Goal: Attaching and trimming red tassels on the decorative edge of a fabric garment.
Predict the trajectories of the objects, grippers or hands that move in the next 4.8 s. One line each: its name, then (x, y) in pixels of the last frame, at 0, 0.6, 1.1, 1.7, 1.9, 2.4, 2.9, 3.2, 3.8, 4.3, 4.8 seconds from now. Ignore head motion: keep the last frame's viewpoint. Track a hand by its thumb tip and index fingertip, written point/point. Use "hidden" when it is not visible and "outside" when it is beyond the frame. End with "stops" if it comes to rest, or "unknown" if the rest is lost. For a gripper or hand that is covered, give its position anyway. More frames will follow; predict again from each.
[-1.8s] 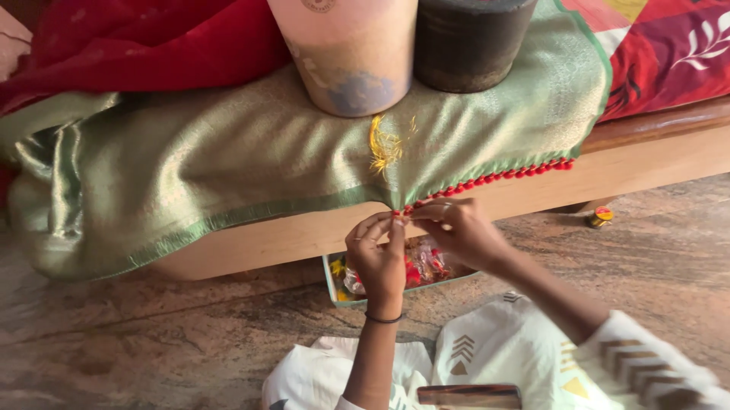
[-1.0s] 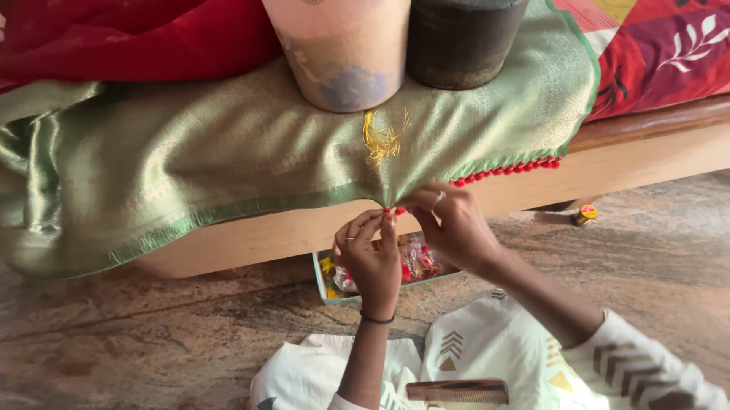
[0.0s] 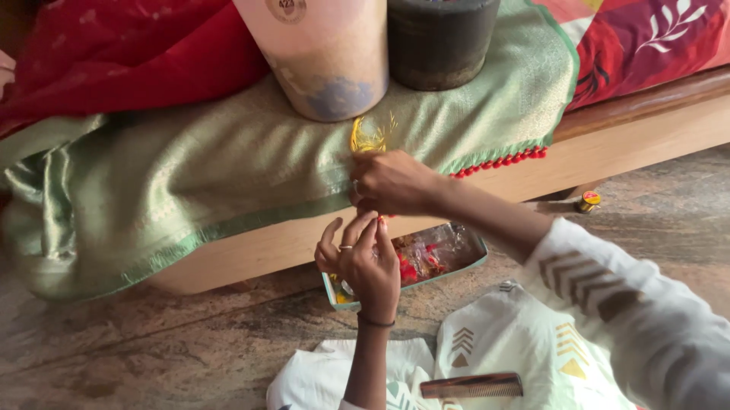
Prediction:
green silk garment with red tassel edging: (299, 163) (291, 162) (294, 160) (298, 169) (295, 166) (292, 167) (290, 169) (291, 167) (287, 168) (284, 169) (289, 175)
left hand: (382, 224)/(380, 222) (373, 223)/(381, 223) (378, 221)/(379, 220) (381, 221)/(382, 224) (384, 220)/(383, 222) (379, 214)/(380, 220) (385, 226)/(384, 208) (376, 216)/(372, 214) (377, 220)/(374, 216) (375, 222)/(369, 218) (368, 219)/(369, 220)
right hand: (360, 210)/(364, 205) (393, 231)/(388, 221) (411, 231)/(403, 229) (410, 219)/(400, 211) (405, 217)/(404, 213) (390, 208)/(387, 212) (389, 210)/(385, 211) (390, 217)/(390, 217) (390, 217)/(386, 211) (383, 227)/(378, 216) (395, 224)/(392, 224)

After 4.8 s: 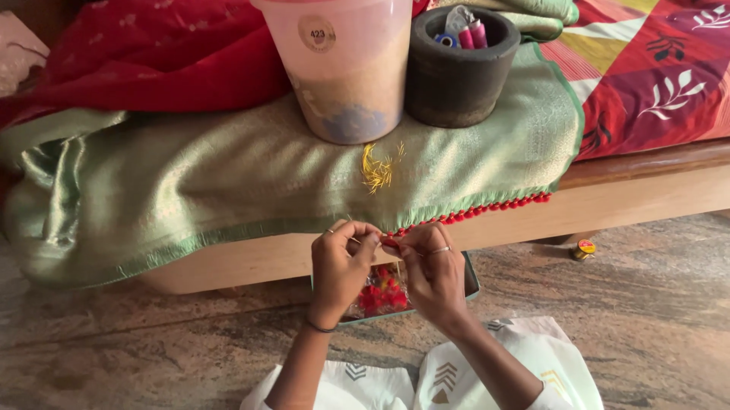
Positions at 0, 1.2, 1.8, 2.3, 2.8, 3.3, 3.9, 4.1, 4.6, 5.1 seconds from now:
left hand: (379, 235)/(379, 237) (373, 232)/(372, 235) (386, 237)/(385, 235) (386, 235)/(381, 231) (389, 239)/(383, 230) (385, 230)/(386, 233) (381, 215)/(398, 236) (384, 214)/(388, 239) (390, 232)/(385, 216) (387, 230)/(381, 241)
right hand: (405, 244)/(403, 243) (403, 240)/(403, 240) (400, 236)/(401, 222) (399, 235)/(400, 222) (400, 229)/(396, 220) (401, 238)/(398, 237) (416, 214)/(414, 211) (407, 219)/(405, 219) (417, 312)/(418, 313) outside

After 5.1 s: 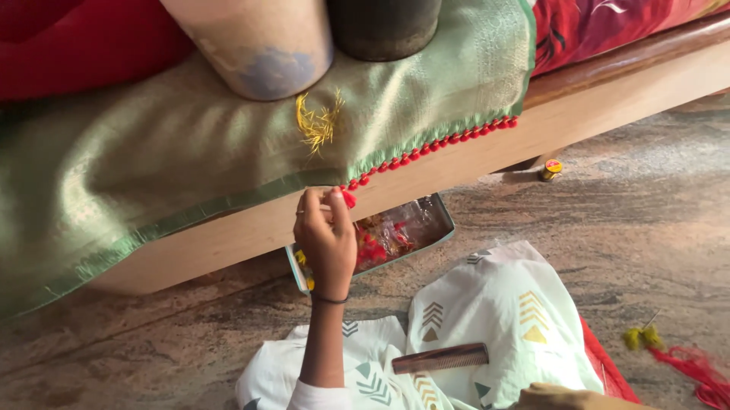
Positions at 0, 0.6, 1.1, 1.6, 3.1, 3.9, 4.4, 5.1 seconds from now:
black-handled scissors: hidden (540, 269) (452, 263) (448, 260) (491, 240) (473, 204) (455, 196) (458, 195)
red thread tuft on a needle: (348, 199) (339, 195) (340, 202) (340, 200) (359, 203) (357, 212) (354, 214) (361, 207)
left hand: (339, 189)/(337, 201) (328, 191)/(336, 194) (333, 202)/(337, 206) (336, 202)/(335, 207) (351, 187)/(366, 190) (354, 203)/(368, 202) (352, 205)/(364, 202) (352, 199)/(364, 200)
right hand: outside (546, 303)/(551, 286) (492, 282)/(495, 299) (478, 279)/(489, 296) (503, 269)/(513, 269) (502, 251)/(507, 213) (481, 232)/(492, 200) (487, 237)/(505, 204)

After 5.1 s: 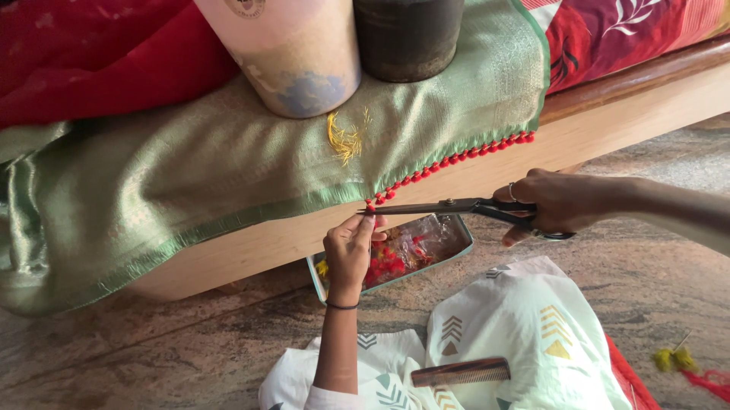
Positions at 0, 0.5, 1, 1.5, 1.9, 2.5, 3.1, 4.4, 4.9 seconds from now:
green silk garment with red tassel edging: (274, 164) (270, 166) (267, 157) (267, 157) (267, 157) (267, 157) (267, 165) (265, 151) (268, 154)
black-handled scissors: (470, 206) (468, 211) (525, 330) (500, 407) (500, 407) hidden hidden hidden hidden
red thread tuft on a needle: (378, 222) (375, 225) (370, 223) (379, 242) (374, 256) (476, 276) hidden hidden (507, 310)
left hand: (369, 215)/(381, 216) (367, 214)/(379, 214) (361, 215)/(373, 215) (368, 233)/(378, 231) (365, 245)/(373, 242) (365, 242)/(360, 247) (343, 220)/(339, 208) (335, 206)/(355, 192) (381, 199)/(388, 197)
right hand: (500, 249)/(516, 218) (499, 252)/(512, 223) (541, 369)/(529, 341) (485, 379)/(480, 374) (387, 271)/(389, 287) (489, 289)/(491, 307) (475, 280)/(489, 283) (437, 176)/(432, 179) (454, 163)/(449, 166)

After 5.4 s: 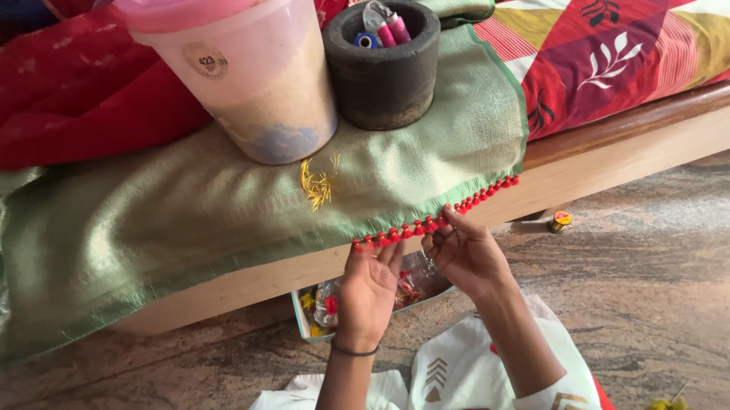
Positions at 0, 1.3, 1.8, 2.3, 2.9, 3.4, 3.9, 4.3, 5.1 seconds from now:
left hand: (355, 249)/(376, 235) (320, 244)/(364, 227) (319, 243)/(361, 225) (330, 267)/(308, 251) (332, 236)/(328, 233) (329, 232)/(329, 233) (328, 232)/(326, 235) (322, 235)/(319, 241) (320, 245)/(319, 251)
right hand: (453, 208)/(449, 211) (496, 187)/(477, 188) (547, 162)/(549, 150) (531, 150)/(517, 140) (492, 29)/(496, 30) (497, 86)/(507, 86) (501, 88)/(506, 92) (503, 96)/(509, 101) (497, 104)/(506, 112)

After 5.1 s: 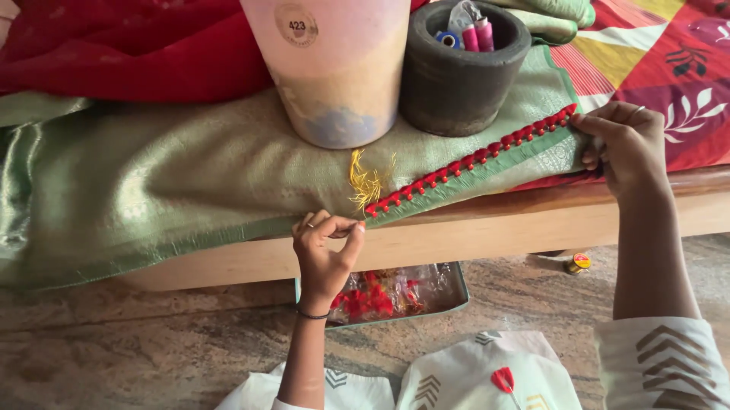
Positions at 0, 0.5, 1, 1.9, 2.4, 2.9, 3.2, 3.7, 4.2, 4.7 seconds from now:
green silk garment with red tassel edging: (291, 182) (295, 182) (292, 183) (293, 181) (297, 179) (298, 175) (302, 170) (296, 172) (296, 170) (300, 165)
left hand: (359, 225)/(356, 231) (360, 227)/(356, 233) (358, 226)/(354, 233) (361, 226)/(356, 232) (363, 220)/(359, 226) (357, 226)/(359, 224) (375, 249)/(379, 252) (390, 247)/(377, 211) (396, 248)/(392, 215) (397, 245)/(396, 214)
right hand: (578, 116)/(586, 126) (605, 124)/(609, 134) (612, 133)/(617, 139) (591, 128)/(593, 131) (593, 150)/(596, 154) (660, 154)/(651, 158) (614, 171)/(603, 175) (605, 115)/(610, 97) (567, 89)/(551, 83) (587, 172)/(587, 166)

